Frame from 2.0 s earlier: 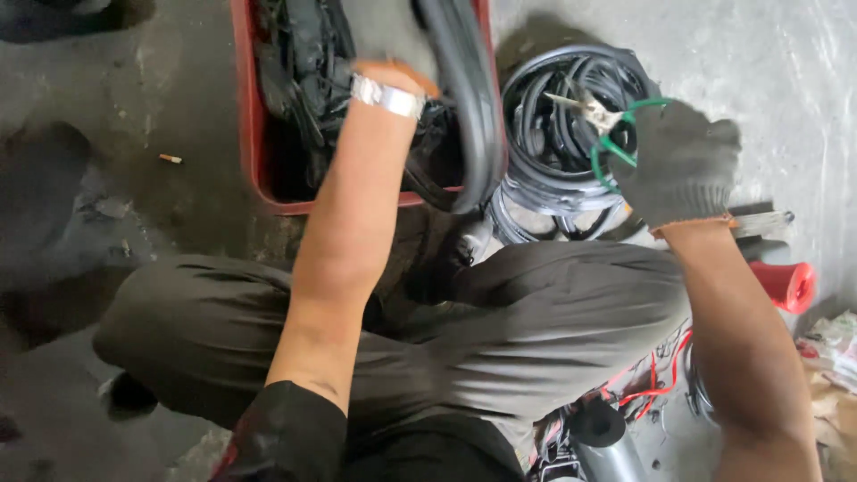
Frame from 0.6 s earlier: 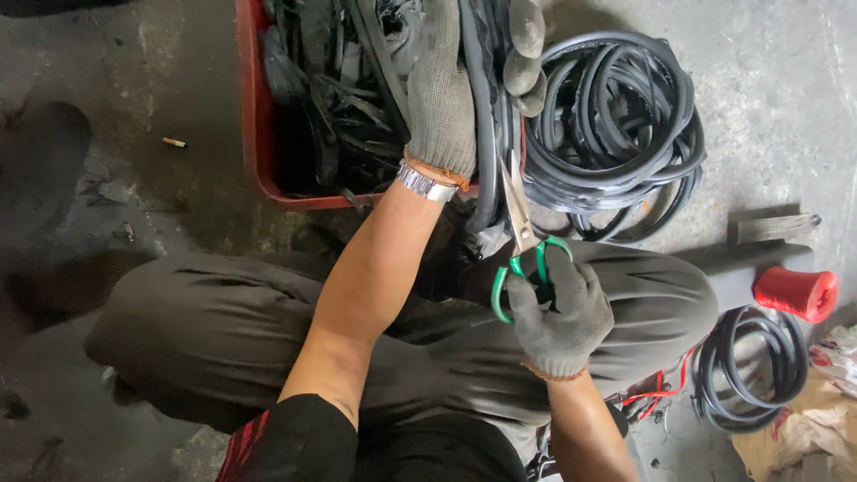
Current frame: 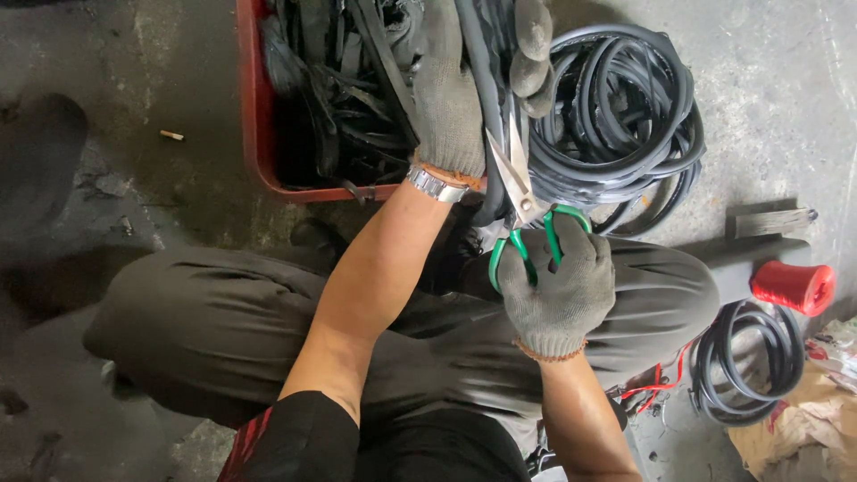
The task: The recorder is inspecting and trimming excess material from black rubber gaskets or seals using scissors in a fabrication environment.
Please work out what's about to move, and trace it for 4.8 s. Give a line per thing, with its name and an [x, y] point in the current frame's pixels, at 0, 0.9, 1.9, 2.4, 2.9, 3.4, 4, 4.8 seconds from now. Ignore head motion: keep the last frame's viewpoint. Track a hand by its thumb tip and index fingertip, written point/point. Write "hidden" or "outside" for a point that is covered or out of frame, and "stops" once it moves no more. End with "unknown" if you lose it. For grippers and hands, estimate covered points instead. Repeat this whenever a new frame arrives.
green-handled scissors: [528, 209] [523, 204] [537, 215] [540, 205] [543, 196] [548, 182] [550, 186] [550, 168]
black rubber gasket ring: [493, 88] [494, 89] [498, 85] [501, 85] [508, 84] [513, 83] [518, 80] [516, 71]
left hand: [443, 19]/[500, 39] [442, 20]/[507, 43] [442, 37]/[479, 32] [451, 43]/[482, 55] [490, 72]/[497, 58] [499, 73]/[505, 66] [497, 66]/[510, 65] [479, 56]/[506, 70]
right hand: [504, 246]/[555, 216] [503, 239]/[548, 209] [525, 249]/[560, 224] [527, 239]/[559, 220] [529, 232]/[573, 205] [532, 222]/[571, 204] [532, 227]/[579, 197] [533, 213]/[581, 185]

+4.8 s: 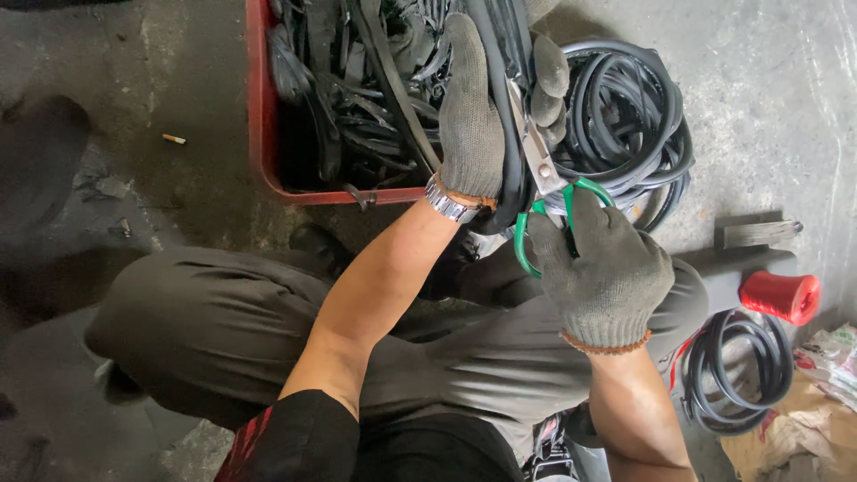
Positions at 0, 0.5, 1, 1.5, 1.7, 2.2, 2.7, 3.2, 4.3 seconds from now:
green-handled scissors: [546, 174] [555, 158] [630, 96] [597, 116] [587, 139] [577, 207] [499, 200] [495, 185] [501, 176]
black rubber gasket ring: [512, 86] [519, 89] [532, 103] [514, 97] [490, 90] [482, 91] [475, 98] [472, 100] [480, 95]
left hand: [477, 72]/[502, 85] [469, 50]/[531, 42] [469, 42]/[543, 62] [449, 25]/[505, 29] [450, 24]/[504, 29] [436, 24]/[498, 47] [448, 57]/[451, 38] [432, 55]/[453, 52] [444, 54]/[479, 47]
right hand: [531, 217]/[577, 191] [542, 205]/[586, 184] [597, 145]/[615, 134] [587, 169]/[622, 127] [577, 180]/[620, 138] [558, 237]/[585, 215] [479, 231]/[521, 206] [477, 213]/[519, 194] [479, 203]/[531, 178]

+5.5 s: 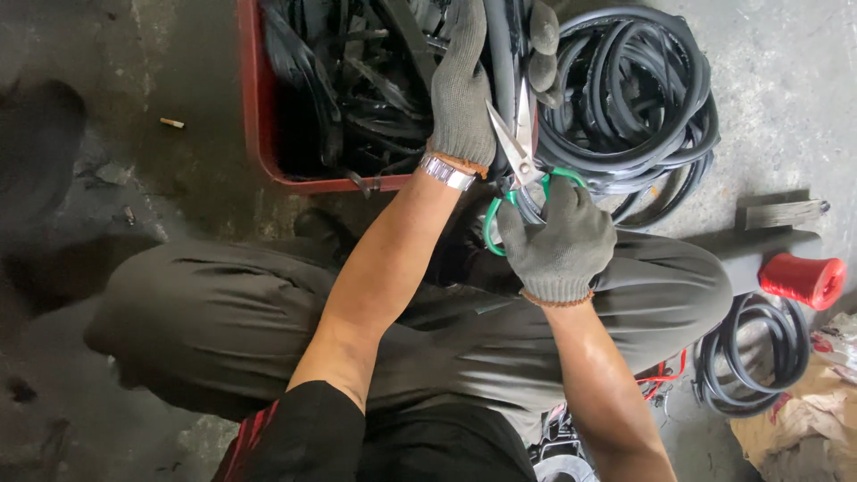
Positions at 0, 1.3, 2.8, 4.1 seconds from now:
green-handled scissors: [526, 171] [543, 171] [603, 116] [577, 150]
black rubber gasket ring: [506, 67] [519, 66] [550, 61] [489, 28]
left hand: [477, 34]/[501, 18] [498, 47]/[500, 9] [517, 30]/[556, 28] [486, 149]/[482, 132]
right hand: [498, 199]/[550, 194] [524, 202]/[563, 186] [581, 148]/[583, 153] [566, 147]/[599, 143]

